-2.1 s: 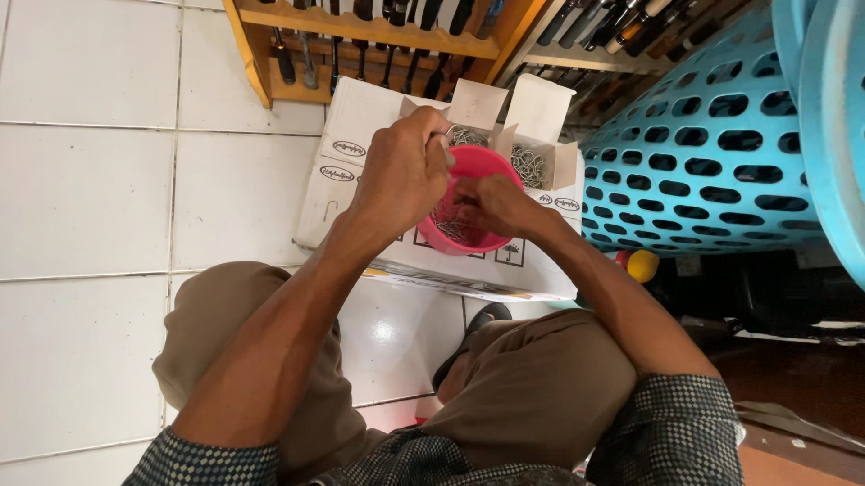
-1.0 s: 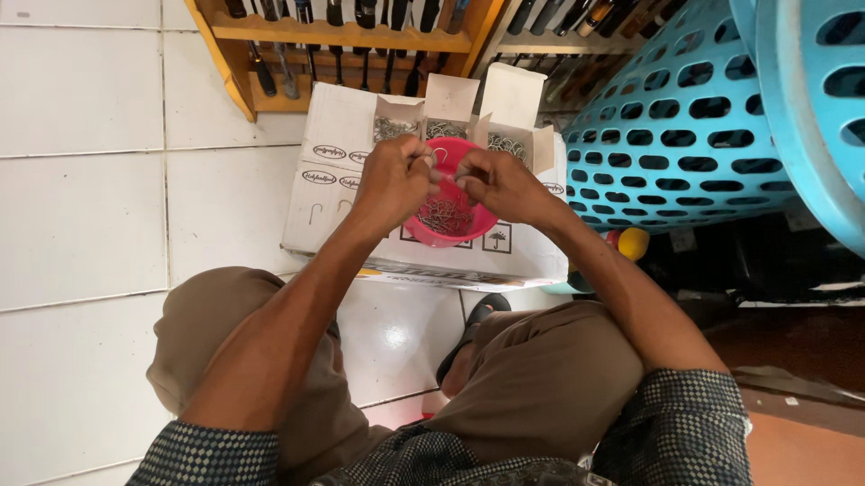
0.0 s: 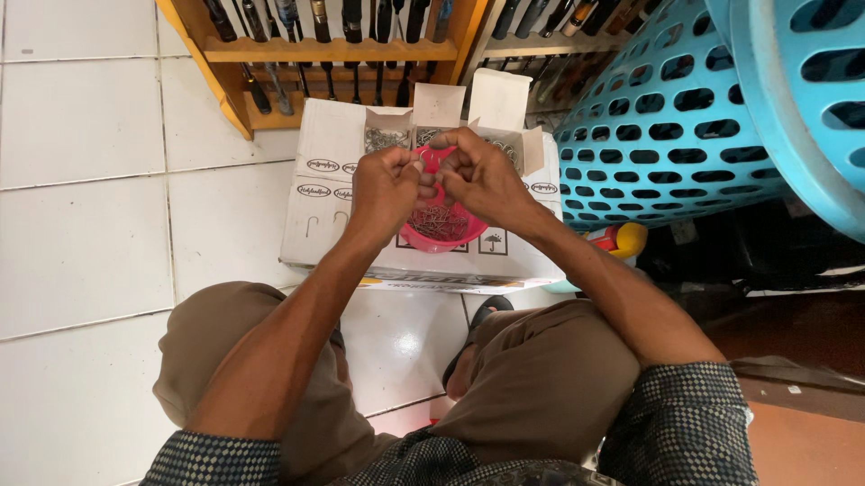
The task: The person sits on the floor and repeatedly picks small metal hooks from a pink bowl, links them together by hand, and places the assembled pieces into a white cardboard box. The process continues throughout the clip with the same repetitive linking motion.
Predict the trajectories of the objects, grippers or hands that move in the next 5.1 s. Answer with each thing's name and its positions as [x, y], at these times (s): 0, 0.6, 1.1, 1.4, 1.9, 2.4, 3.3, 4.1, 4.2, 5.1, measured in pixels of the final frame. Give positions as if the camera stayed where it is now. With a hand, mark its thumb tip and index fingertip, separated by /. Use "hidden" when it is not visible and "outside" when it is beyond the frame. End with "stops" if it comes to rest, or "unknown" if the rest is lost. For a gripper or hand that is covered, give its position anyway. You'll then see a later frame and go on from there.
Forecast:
silver metal hook: [420, 159] [420, 163] [430, 173] [426, 174] [376, 116] [371, 110] [384, 117] [410, 145] [411, 146] [425, 160]
left hand: [418, 165]/[428, 161] [417, 169]/[427, 168] [423, 180]/[436, 177] [421, 178]/[433, 175] [364, 132]/[378, 126] [356, 120]/[369, 122] [369, 130]/[381, 127] [400, 158]/[411, 156] [396, 158]/[408, 156] [414, 170]/[428, 167]
right hand: [439, 178]/[432, 148] [442, 177]/[435, 179] [444, 174]/[433, 165] [440, 172]/[428, 158] [418, 149]/[411, 148] [381, 117]/[402, 124] [422, 202]/[411, 199] [446, 182]/[437, 187] [448, 181]/[440, 188] [452, 176]/[439, 180]

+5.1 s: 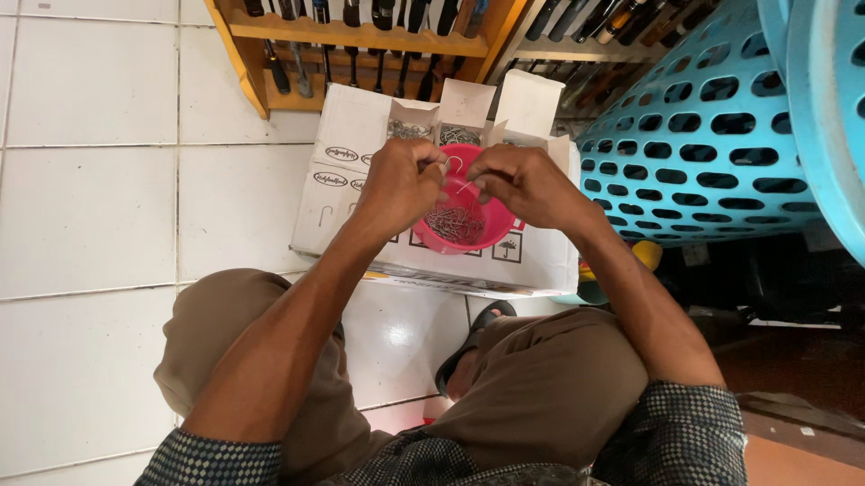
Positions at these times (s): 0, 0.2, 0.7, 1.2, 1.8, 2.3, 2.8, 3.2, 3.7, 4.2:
silver metal hook: [454, 162] [454, 165] [454, 162] [450, 169] [431, 135] [411, 99] [419, 103] [420, 108] [432, 117] [431, 121]
small silver metal hook: [464, 186] [465, 185] [465, 164] [456, 167] hidden hidden hidden hidden hidden hidden
left hand: [443, 171]/[457, 169] [444, 173]/[457, 171] [445, 170]/[453, 167] [440, 173]/[456, 170] [428, 160]/[442, 157] [401, 109]/[416, 111] [404, 117]/[421, 116] [403, 125]/[423, 124] [415, 133]/[429, 132] [416, 134]/[431, 134]
right hand: [481, 181]/[468, 183] [479, 178]/[462, 174] [468, 165]/[467, 144] [462, 166]/[460, 149] [466, 153]/[458, 142] [446, 136]/[440, 140] [416, 114]/[425, 115] [431, 143]/[428, 147] [435, 214]/[428, 205] [455, 211]/[451, 210]

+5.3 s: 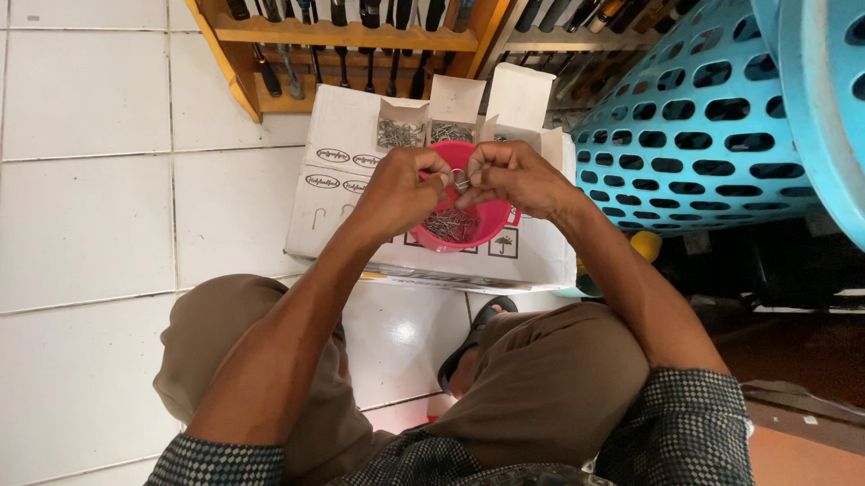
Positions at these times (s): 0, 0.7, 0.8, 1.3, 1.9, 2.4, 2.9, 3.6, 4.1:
silver metal hook: [456, 175] [449, 167] [450, 167] [451, 159] [453, 162] [448, 161] [449, 167] [447, 161] [453, 147]
tangled small metal hooks: [462, 182] [466, 175] [467, 174] [466, 167] [465, 165] [461, 168] [460, 174] [463, 168] [463, 165]
left hand: [441, 178]/[455, 176] [441, 175]/[452, 177] [441, 173]/[452, 177] [444, 167]/[454, 168] [444, 169]/[453, 170] [445, 169]/[449, 163] [445, 175]/[451, 172] [442, 166]/[450, 164] [450, 159]/[459, 157]
right hand: [470, 180]/[465, 179] [480, 172]/[475, 171] [480, 172]/[476, 170] [475, 166]/[471, 166] [475, 163]/[473, 162] [478, 178]/[467, 173] [471, 176]/[461, 171] [475, 174]/[469, 164] [475, 171]/[468, 164]

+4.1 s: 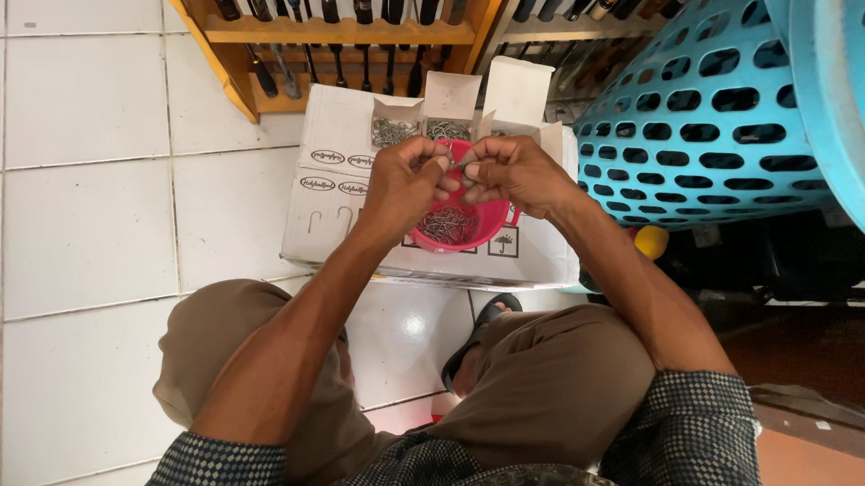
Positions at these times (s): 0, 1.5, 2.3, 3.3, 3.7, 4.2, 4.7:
silver metal hook: [445, 147] [459, 169] [458, 174] [454, 178] [452, 172] [410, 111] [416, 111]
left hand: [442, 160]/[451, 158] [451, 171]/[461, 168] [445, 186]/[451, 188] [455, 176]/[462, 176] [451, 173]/[459, 170] [401, 128]/[416, 120] [404, 125]/[422, 119]
right hand: [469, 171]/[461, 163] [467, 183]/[462, 170] [490, 161]/[481, 157] [471, 163]/[461, 159] [469, 158]/[456, 151] [485, 115]/[478, 108] [463, 112]/[456, 103]

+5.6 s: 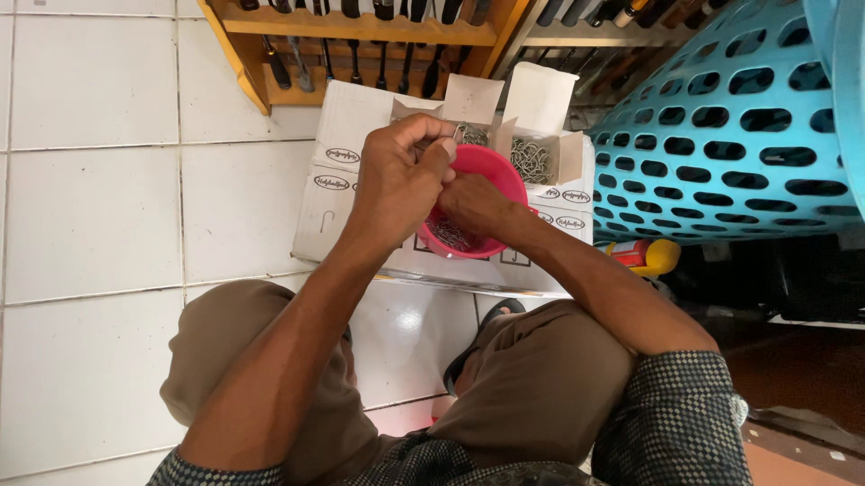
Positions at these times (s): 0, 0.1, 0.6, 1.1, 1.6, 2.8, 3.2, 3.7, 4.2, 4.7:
silver metal hook: [458, 134] [459, 134] [456, 135] [453, 140] [450, 138] hidden [412, 88] [418, 87] [429, 95] [440, 114]
left hand: [441, 145]/[460, 135] [442, 145]/[459, 134] [439, 145]/[456, 139] [445, 150]/[458, 141] [440, 146]/[456, 141] [409, 119]/[426, 109] [401, 104]/[420, 95] [402, 113]/[423, 96] [411, 119]/[435, 108] [424, 127]/[444, 123]
right hand: [446, 204]/[451, 207] [444, 203]/[450, 207] [477, 163]/[477, 157] [460, 142]/[463, 143] [458, 131]/[461, 132] [465, 125]/[465, 130] [427, 126]/[433, 131] [436, 150]/[432, 156] [447, 219]/[443, 213] [462, 199]/[457, 205]

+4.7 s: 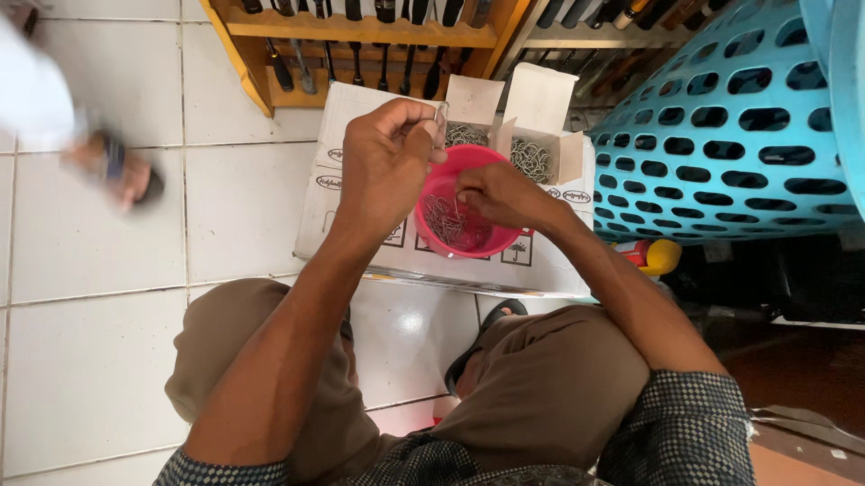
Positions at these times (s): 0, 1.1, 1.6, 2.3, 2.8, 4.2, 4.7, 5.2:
silver metal hook: [441, 112] [458, 160] [459, 160] [429, 105] [431, 101] [444, 112] [446, 133] [464, 161]
small silver metal hook: [457, 207] [473, 164] [466, 163] hidden hidden hidden hidden hidden
small silver metal hook: hidden hidden hidden hidden hidden [447, 204] [462, 208] [481, 198]
left hand: [425, 125]/[444, 121] [452, 169]/[468, 171] [446, 164]/[464, 166] [411, 118]/[430, 115] [416, 112]/[436, 113] [422, 122]/[444, 119] [430, 140]/[450, 137] [451, 168]/[462, 168]
right hand: [463, 198]/[459, 204] [480, 164]/[473, 171] [473, 165]/[470, 169] [444, 142]/[437, 144] [389, 144]/[379, 112] [456, 213]/[453, 214] [477, 204]/[459, 206] [490, 194]/[475, 194]

